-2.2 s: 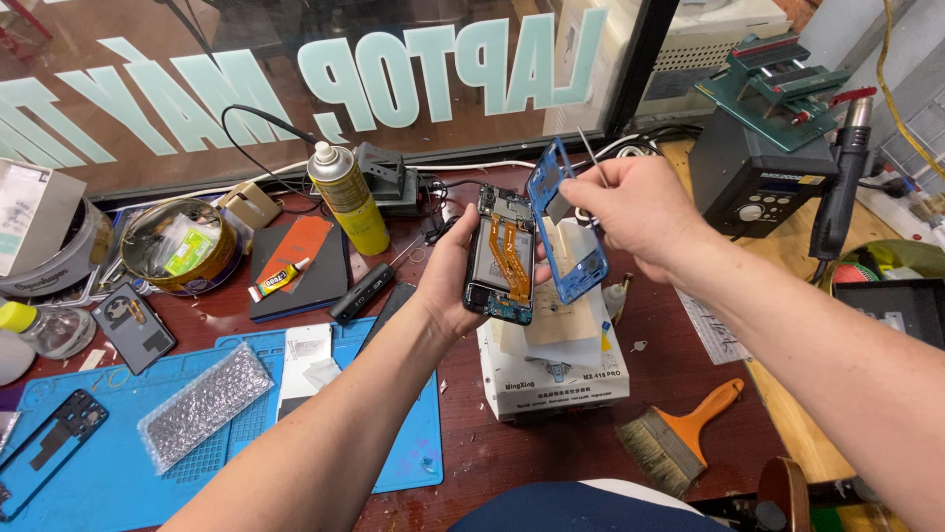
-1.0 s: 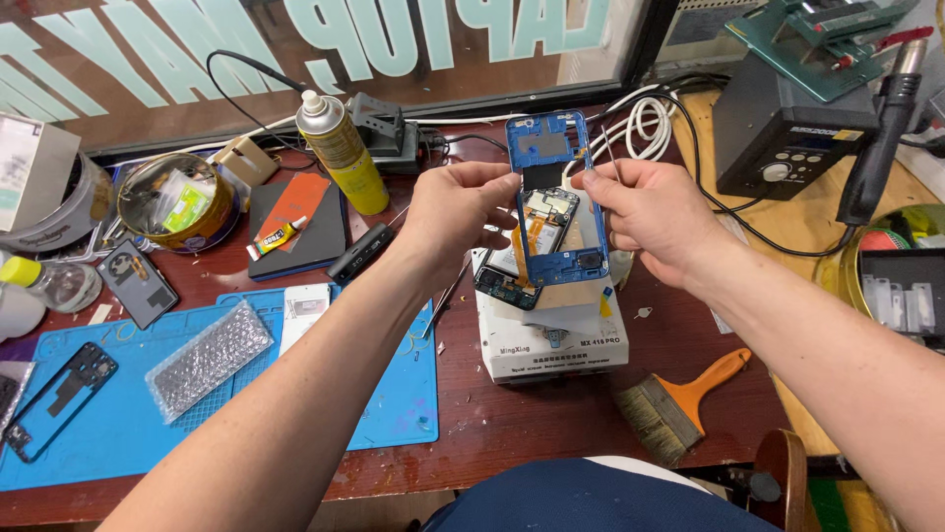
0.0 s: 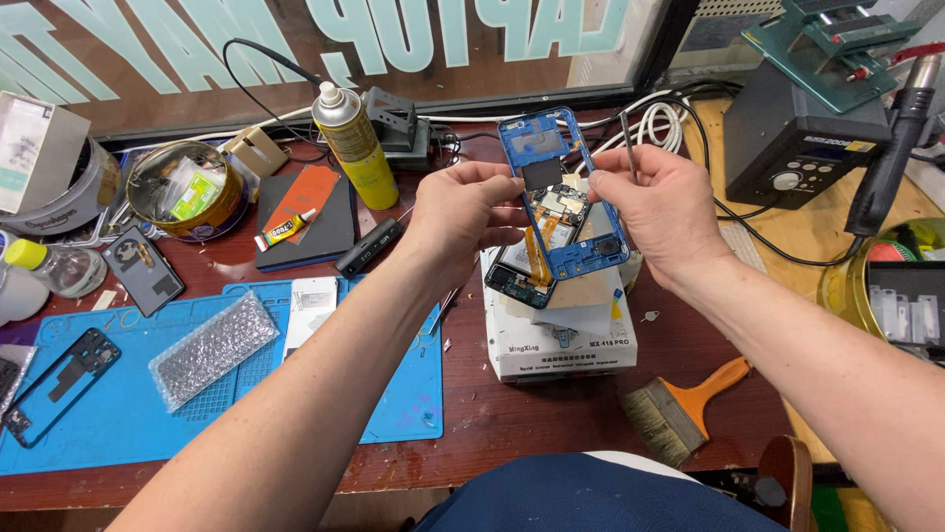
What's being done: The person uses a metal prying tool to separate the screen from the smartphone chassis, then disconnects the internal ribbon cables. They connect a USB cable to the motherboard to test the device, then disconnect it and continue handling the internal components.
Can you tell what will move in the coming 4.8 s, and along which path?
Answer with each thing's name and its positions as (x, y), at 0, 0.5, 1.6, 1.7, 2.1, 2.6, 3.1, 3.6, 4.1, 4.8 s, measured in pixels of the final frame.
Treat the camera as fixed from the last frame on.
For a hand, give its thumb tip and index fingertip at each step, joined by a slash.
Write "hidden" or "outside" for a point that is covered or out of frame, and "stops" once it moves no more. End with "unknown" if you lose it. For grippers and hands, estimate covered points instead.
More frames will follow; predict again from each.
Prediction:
opened smartphone with orange ribbon cables: (540, 244) (540, 244) (540, 244) (540, 244) (540, 244) (543, 243) (546, 226) (581, 189) (575, 193) (524, 178)
blue phone midframe: (564, 194) (497, 214) (266, 240) (265, 241) (275, 244) stops
thin metal prying tool: (631, 152) (549, 166) (457, 152) (515, 144) (665, 250) (650, 312) stops
left hand: (519, 183)/(516, 179) (453, 212)/(453, 210) (254, 249)/(263, 246) (257, 251)/(267, 250) (312, 249)/(319, 261) (535, 257)/(498, 241) (543, 236)/(537, 240) (567, 235)/(581, 210) (553, 238)/(565, 214) (527, 229)/(521, 199)
right hand: (594, 182)/(593, 168) (533, 181)/(527, 173) (488, 163)/(475, 174) (541, 155)/(531, 159) (677, 244)/(680, 245) (689, 267)/(689, 270) (613, 217)/(600, 222) (625, 188)/(603, 180) (611, 197)/(588, 185) (584, 226)/(583, 191)

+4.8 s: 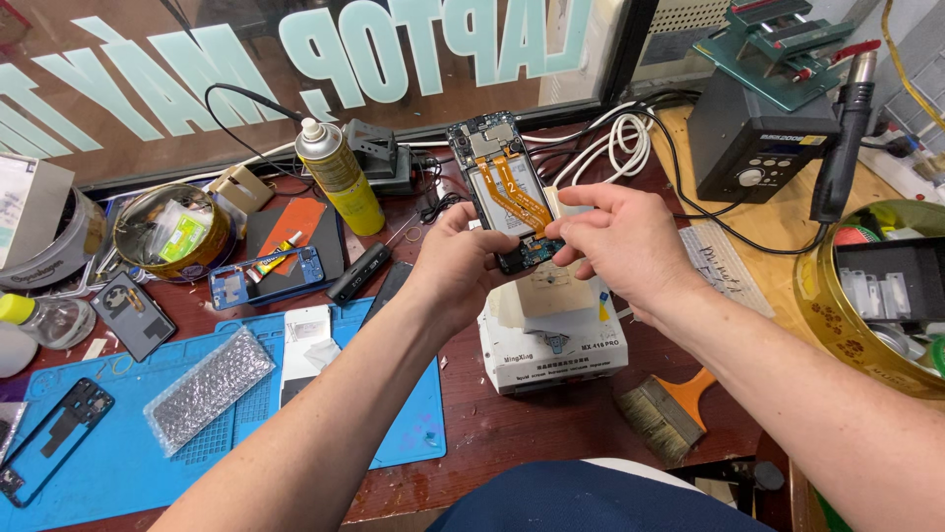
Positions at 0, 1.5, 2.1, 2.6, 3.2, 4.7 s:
opened smartphone with orange ribbon cables: (505, 192) (517, 199) (510, 197) (534, 226) (547, 266) (534, 241)
left hand: (511, 239)/(503, 212) (522, 236)/(511, 215) (519, 239)/(507, 212) (530, 273)/(527, 238) (536, 300)/(539, 284) (543, 239)/(537, 233)
right hand: (563, 231)/(559, 199) (565, 222)/(560, 189) (580, 225)/(571, 199) (564, 203)/(556, 172) (556, 238)/(538, 212) (552, 215)/(533, 190)

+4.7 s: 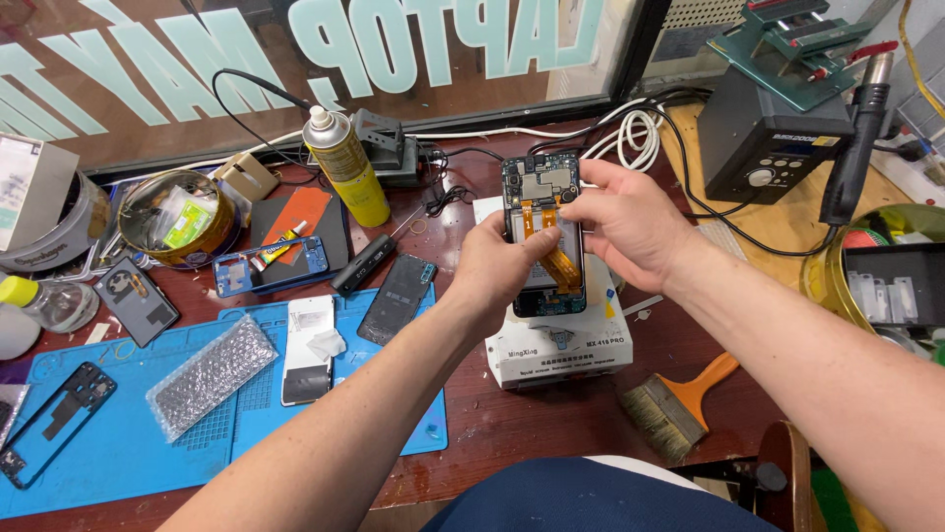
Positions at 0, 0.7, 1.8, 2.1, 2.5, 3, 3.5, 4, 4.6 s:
opened smartphone with orange ribbon cables: (543, 235) (543, 234) (553, 246) (549, 248) (547, 242) (532, 220) (529, 215) (528, 207) (505, 217)
left hand: (555, 232)/(549, 226) (549, 222)/(540, 223) (544, 211)/(543, 211) (538, 210)/(540, 209) (524, 201)/(528, 210) (523, 216)/(513, 192) (519, 218)/(513, 196) (514, 209)/(518, 189) (492, 186)/(487, 181)
right hand: (566, 208)/(547, 182) (553, 202)/(546, 182) (555, 208)/(545, 187) (554, 211)/(543, 190) (554, 211)/(536, 205) (565, 245)/(533, 226) (557, 251)/(529, 222) (558, 245)/(529, 211) (538, 254)/(512, 218)

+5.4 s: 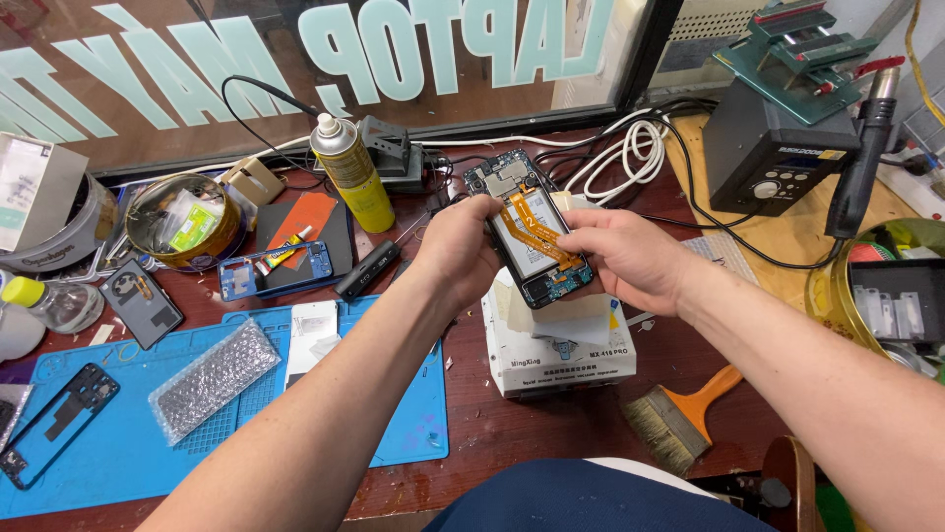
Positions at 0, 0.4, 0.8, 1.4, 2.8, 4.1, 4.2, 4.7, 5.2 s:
opened smartphone with orange ribbon cables: (529, 228) (546, 226) (592, 207) (594, 208) (545, 211) (380, 293) (355, 294) (177, 277) outside
left hand: (496, 200)/(516, 195) (517, 190)/(534, 190) (536, 180)/(545, 182) (523, 163)/(554, 176) (484, 173)/(511, 190) (345, 267)/(365, 257) (318, 267)/(345, 254) (156, 246)/(184, 240) outside
right hand: (561, 238)/(532, 235) (575, 222)/(543, 214) (589, 214)/(554, 236) (595, 210)/(550, 241) (552, 202)/(522, 237) (359, 251)/(362, 249) (339, 251)/(338, 257) (204, 301)/(210, 310) outside

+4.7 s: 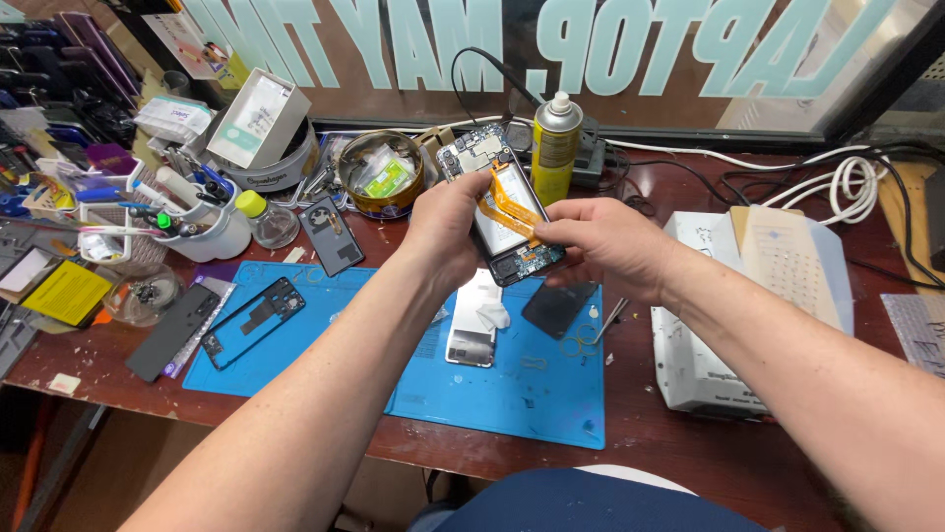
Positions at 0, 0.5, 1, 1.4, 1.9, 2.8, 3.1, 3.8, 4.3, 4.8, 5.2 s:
opened smartphone with orange ribbon cables: (501, 204) (306, 185) (255, 177) (235, 166) (118, 138) outside outside outside outside outside outside
left hand: (486, 173)/(496, 174) (301, 157)/(323, 160) (245, 147)/(268, 152) (227, 148)/(244, 143) (121, 125)/(132, 114) outside outside outside outside outside outside
right hand: (538, 228)/(527, 239) (325, 213)/(323, 219) (280, 196)/(277, 201) (252, 178)/(251, 185) (124, 156)/(122, 158) outside/(4, 136) outside outside outside outside outside

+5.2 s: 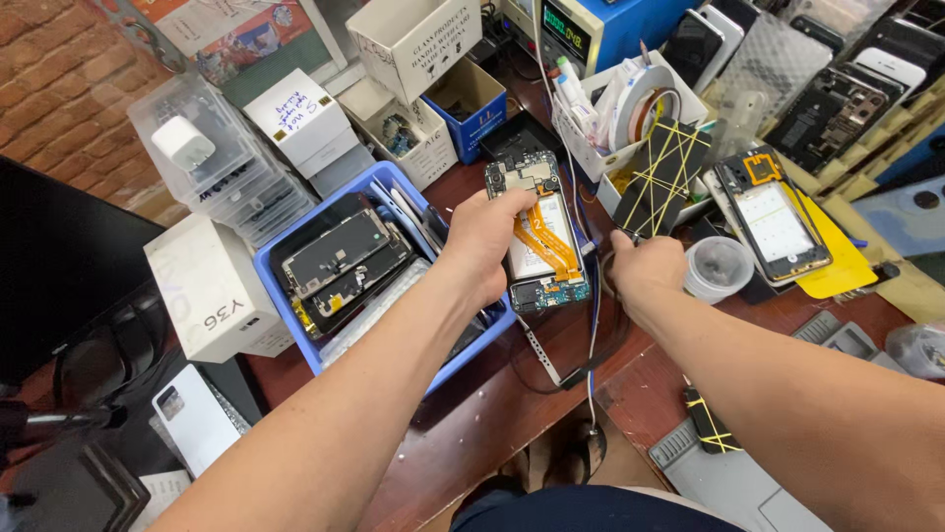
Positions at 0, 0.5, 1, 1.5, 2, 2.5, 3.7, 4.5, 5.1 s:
opened smartphone with orange ribbon cables: (537, 232) (502, 216) (488, 180) (436, 159) (344, 141) (252, 193) (163, 235) (159, 231) (139, 193)
black USB cable: (610, 340) (610, 338) (569, 301) (521, 280) (449, 250) (401, 268) (355, 281) (374, 299) (331, 286)
left hand: (530, 198)/(538, 194) (495, 180)/(504, 180) (471, 158)/(487, 149) (407, 148)/(421, 137) (309, 126)/(316, 120) (207, 183)/(223, 168) (213, 241)/(214, 225) (216, 246)/(213, 231) (210, 233)/(205, 206)
right hand: (615, 236)/(632, 259) (634, 235)/(640, 254) (561, 193)/(549, 203) (471, 189)/(459, 195) (380, 177)/(377, 193) (303, 206)/(301, 227) (249, 233)/(255, 247) (230, 242)/(250, 221) (185, 193)/(187, 210)

